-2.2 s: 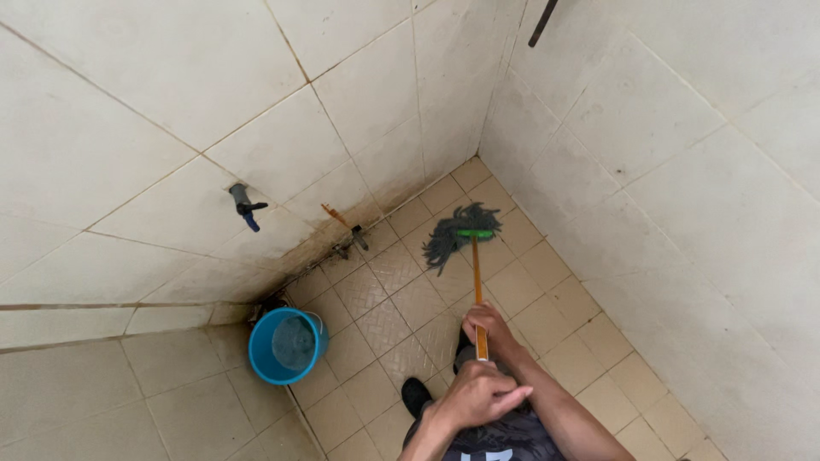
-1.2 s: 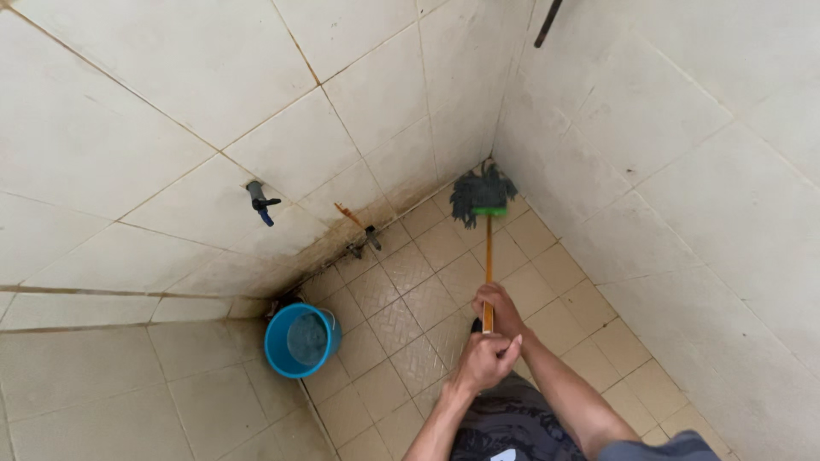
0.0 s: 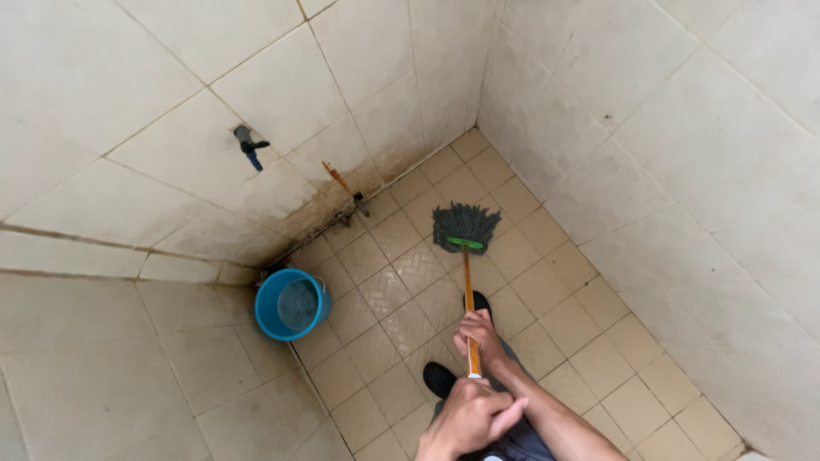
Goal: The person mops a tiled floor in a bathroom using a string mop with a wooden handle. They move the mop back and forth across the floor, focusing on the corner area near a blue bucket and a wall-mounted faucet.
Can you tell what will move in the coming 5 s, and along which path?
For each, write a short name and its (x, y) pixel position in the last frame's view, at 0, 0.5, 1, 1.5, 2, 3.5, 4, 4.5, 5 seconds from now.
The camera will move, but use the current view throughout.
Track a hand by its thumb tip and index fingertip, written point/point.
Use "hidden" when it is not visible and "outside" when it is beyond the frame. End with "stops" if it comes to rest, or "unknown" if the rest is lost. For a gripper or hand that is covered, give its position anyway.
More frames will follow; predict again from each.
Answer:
string mop with wooden handle: (468, 275) (463, 180) (453, 137) (442, 191) (429, 252) (441, 146) (419, 227) (391, 323) (382, 295)
left hand: (523, 404)/(502, 413) (512, 272)/(496, 287) (481, 219)/(471, 238) (479, 267)/(472, 287) (480, 324)/(468, 352) (482, 217)/(475, 237) (456, 298)/(450, 321) (432, 441)/(429, 442) (432, 390)/(424, 410)
right hand: (455, 337)/(467, 342) (456, 254)/(463, 255) (438, 205)/(450, 208) (438, 262)/(447, 261) (428, 323)/(445, 317) (437, 206)/(448, 209) (419, 288)/(431, 289) (394, 367)/(410, 374) (389, 340)/(405, 345)

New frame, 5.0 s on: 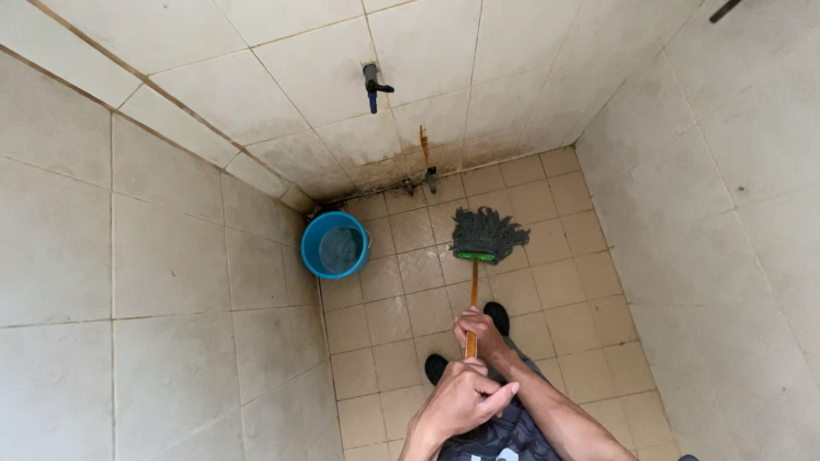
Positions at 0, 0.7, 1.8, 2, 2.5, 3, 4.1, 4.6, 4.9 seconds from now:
string mop with wooden handle: (475, 279) (492, 222) (516, 261) (523, 287) (526, 288) (537, 211) (542, 243) (536, 256) (546, 235)
left hand: (516, 390)/(497, 405) (544, 315)/(522, 329) (553, 383)/(533, 399) (555, 415)/(535, 429) (563, 418)/(535, 428) (561, 308)/(532, 320) (569, 346)/(543, 364) (587, 365)/(561, 380) (599, 322)/(569, 338)
right hand: (454, 322)/(469, 333) (477, 272)/(490, 280) (494, 329)/(502, 334) (493, 347)/(504, 355) (494, 343)/(505, 350) (503, 275)/(512, 277) (506, 300)/(517, 305) (504, 301)/(517, 313) (514, 275)/(527, 286)

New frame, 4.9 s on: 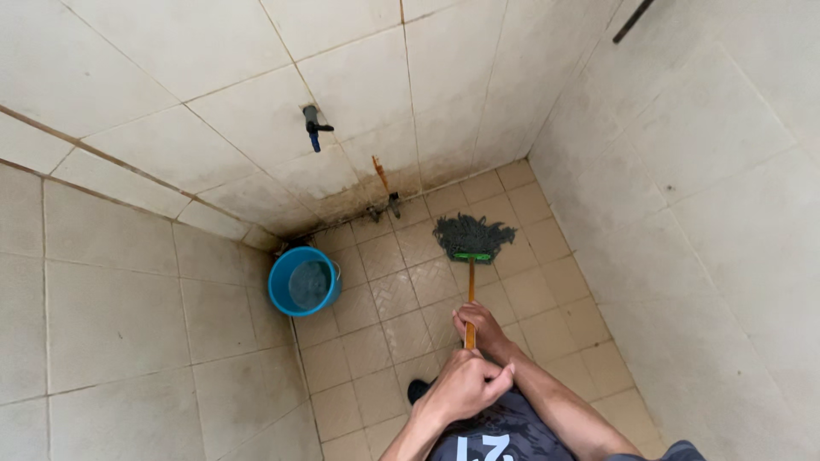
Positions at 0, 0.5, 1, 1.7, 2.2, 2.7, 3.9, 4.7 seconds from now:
string mop with wooden handle: (471, 278) (489, 238) (492, 279) (491, 310) (534, 228) (561, 196) (591, 387) (571, 296)
left hand: (513, 370)/(490, 387) (526, 329)/(504, 343) (532, 411)/(519, 427) outside (610, 339)/(594, 351) (631, 284)/(622, 286) outside (661, 418)/(641, 435)
right hand: (453, 315)/(467, 325) (471, 290)/(483, 289) (477, 342)/(486, 347) (473, 371)/(486, 381) (518, 285)/(529, 290) (558, 259)/(562, 244) (569, 454)/(599, 455) (558, 367)/(581, 371)

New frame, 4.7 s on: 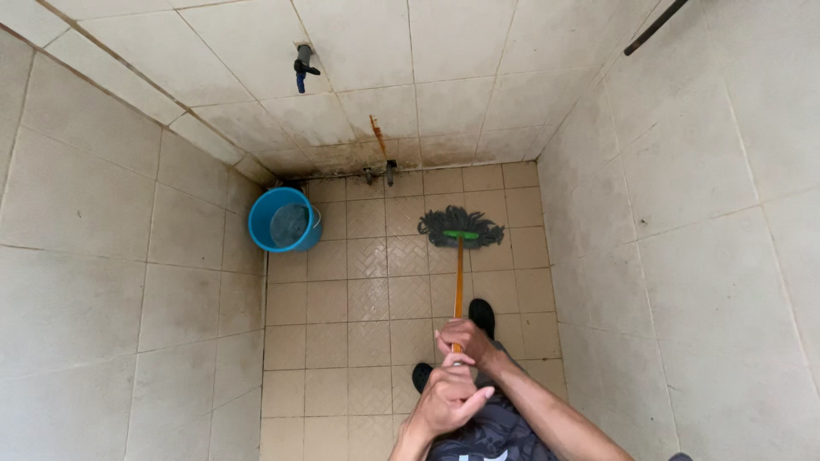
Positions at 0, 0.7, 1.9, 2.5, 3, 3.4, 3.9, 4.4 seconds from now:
string mop with wooden handle: (460, 269) (471, 214) (432, 312) (440, 230) (440, 192) (432, 226) (437, 285) (463, 254)
left hand: (490, 392)/(468, 404) (491, 300)/(486, 310) (447, 438)/outside (477, 329)/(464, 345) (475, 282)/(461, 297) (449, 314)/(431, 336) (452, 409)/(426, 431) (503, 369)/(473, 382)
right hand: (437, 336)/(456, 345) (461, 286)/(461, 275) (413, 364)/(421, 359) (433, 284)/(442, 284) (435, 249)/(443, 249) (421, 281)/(430, 282) (425, 342)/(437, 344) (451, 310)/(461, 312)

